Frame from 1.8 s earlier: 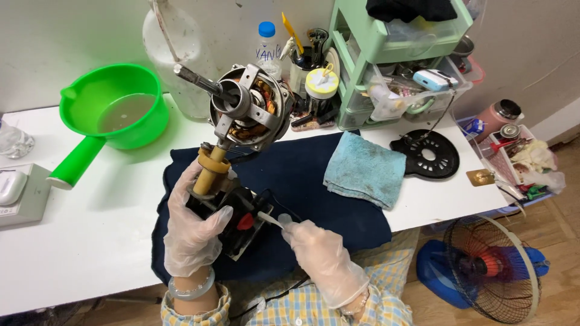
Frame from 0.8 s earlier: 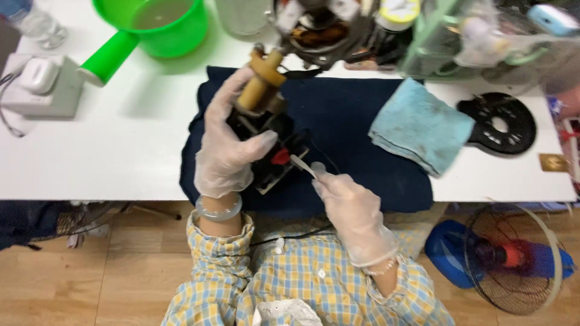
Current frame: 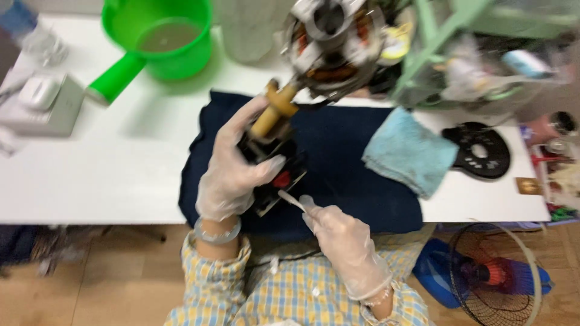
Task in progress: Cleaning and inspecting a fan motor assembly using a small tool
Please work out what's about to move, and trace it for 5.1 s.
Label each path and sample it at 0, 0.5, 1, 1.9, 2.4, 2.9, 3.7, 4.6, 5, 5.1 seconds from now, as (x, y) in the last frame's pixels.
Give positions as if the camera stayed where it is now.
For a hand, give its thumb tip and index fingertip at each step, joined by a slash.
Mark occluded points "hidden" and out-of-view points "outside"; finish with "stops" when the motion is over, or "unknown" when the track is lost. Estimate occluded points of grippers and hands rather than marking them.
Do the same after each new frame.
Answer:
fan motor assembly: (285, 99) (283, 101) (282, 99) (281, 101) (269, 96) (265, 100) (265, 99) (265, 99) (272, 102) (273, 104)
white toothbrush: (298, 205) (293, 212) (311, 196) (311, 195) hidden hidden hidden hidden (288, 249) (307, 215)
left hand: (281, 160)/(273, 98) (283, 162)/(269, 101) (280, 161)/(261, 98) (279, 161)/(263, 98) (273, 157)/(256, 96) (270, 158)/(258, 100) (271, 157)/(257, 94) (268, 157)/(249, 97) (273, 164)/(254, 101) (276, 163)/(255, 103)
right hand: (308, 222)/(304, 203) (303, 216)/(298, 199) (313, 207)/(313, 198) (315, 210)/(313, 189) (337, 267)/(321, 254) unknown

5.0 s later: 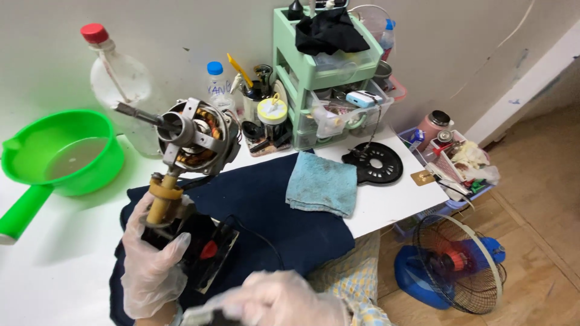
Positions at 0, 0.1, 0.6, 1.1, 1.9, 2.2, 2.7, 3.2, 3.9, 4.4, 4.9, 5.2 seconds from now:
white toothbrush: (213, 312) (240, 272) (234, 269) (243, 257) (240, 260) (243, 258) (234, 270) (245, 252) (240, 271) (244, 257) (233, 278) (232, 278)
right hand: (226, 303)/(211, 291) (249, 277)/(241, 259) (241, 274)/(231, 261) (250, 263)/(240, 250) (250, 267)/(248, 262) (250, 267)/(241, 249) (246, 275)/(232, 261) (254, 260)/(251, 257) (248, 275)/(239, 260) (253, 262)/(242, 249) (245, 281)/(231, 266) (246, 280)/(229, 266)

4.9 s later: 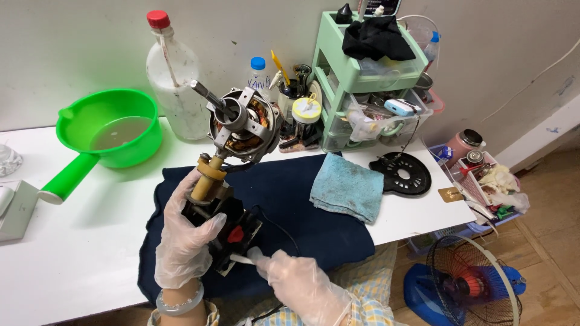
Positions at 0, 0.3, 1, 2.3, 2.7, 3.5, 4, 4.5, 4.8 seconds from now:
white toothbrush: (252, 263) (251, 262) (252, 259) (258, 247) (264, 237) (256, 254) (258, 252) (257, 254) (262, 249)
right hand: (263, 267)/(251, 251) (264, 266)/(250, 251) (256, 266)/(235, 249) (266, 252)/(251, 234) (272, 244)/(270, 242) (264, 261)/(263, 253) (268, 259)/(261, 246) (268, 259)/(261, 248) (277, 254)/(261, 238)

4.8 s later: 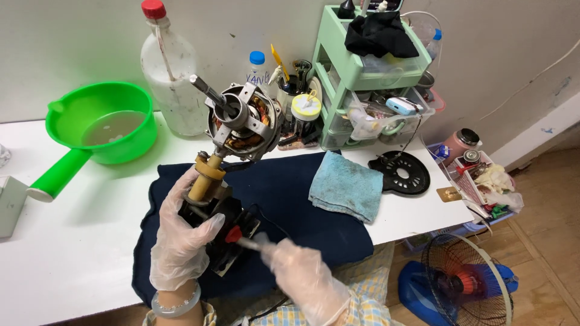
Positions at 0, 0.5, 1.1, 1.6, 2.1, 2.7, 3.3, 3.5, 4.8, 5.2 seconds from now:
white toothbrush: (259, 247) (251, 258) (250, 257) (257, 245) (254, 255) (258, 245) (268, 237) (262, 243) (105, 134) (101, 100)
right hand: (275, 253)/(259, 236) (260, 265)/(249, 248) (262, 262)/(254, 254) (271, 257)/(265, 250) (266, 266)/(255, 250) (272, 251)/(265, 249) (273, 247)/(270, 239) (270, 248)/(251, 235) (161, 133)/(156, 134) (140, 109)/(136, 112)

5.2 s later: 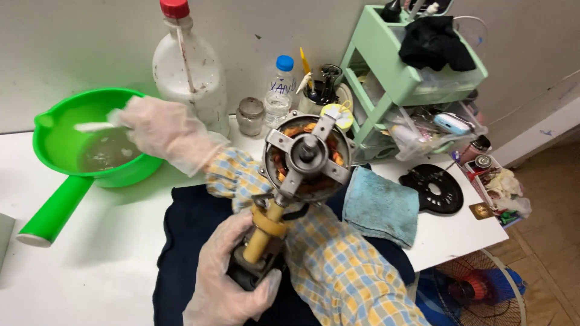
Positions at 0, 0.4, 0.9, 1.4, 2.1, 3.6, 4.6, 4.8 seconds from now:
fan motor assembly: (274, 219) (277, 214) (278, 214) (278, 216) (278, 216) (266, 208) stops
white toothbrush: (104, 126) (183, 139) (310, 273) (308, 275) (304, 291) (294, 300) (303, 284) (304, 280)
left hand: (275, 271)/(252, 216) (286, 274)/(263, 211) (281, 277)/(261, 219) (282, 277)/(258, 219) (280, 275)/(258, 219) (279, 271)/(248, 207) stops
right hand: (150, 134)/(144, 137) (209, 148)/(204, 149) (327, 289)/(323, 276) (318, 294)/(316, 295) (311, 306)/(315, 303) (309, 308)/(299, 291) (313, 300)/(309, 286) (312, 299)/(307, 288)

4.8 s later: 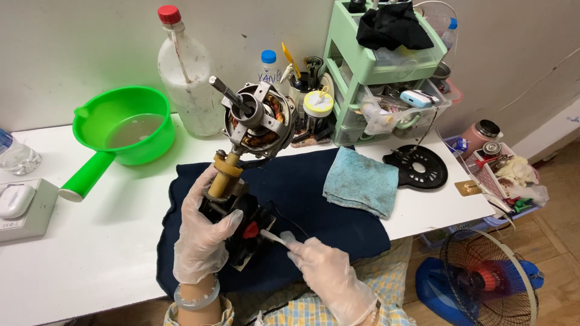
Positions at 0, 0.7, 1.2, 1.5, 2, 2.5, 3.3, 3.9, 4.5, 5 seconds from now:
white toothbrush: (283, 242) (270, 261) (282, 246) (278, 249) (281, 247) (278, 251) (276, 259) (283, 248) (285, 247) (279, 255)
right hand: (289, 258)/(285, 249) (285, 267)/(276, 259) (289, 261)/(284, 249) (288, 262)/(282, 250) (290, 263)/(284, 249) (288, 266)/(283, 253) (287, 271)/(282, 258) (292, 265)/(287, 250) (292, 265)/(286, 250) (289, 269)/(283, 254)

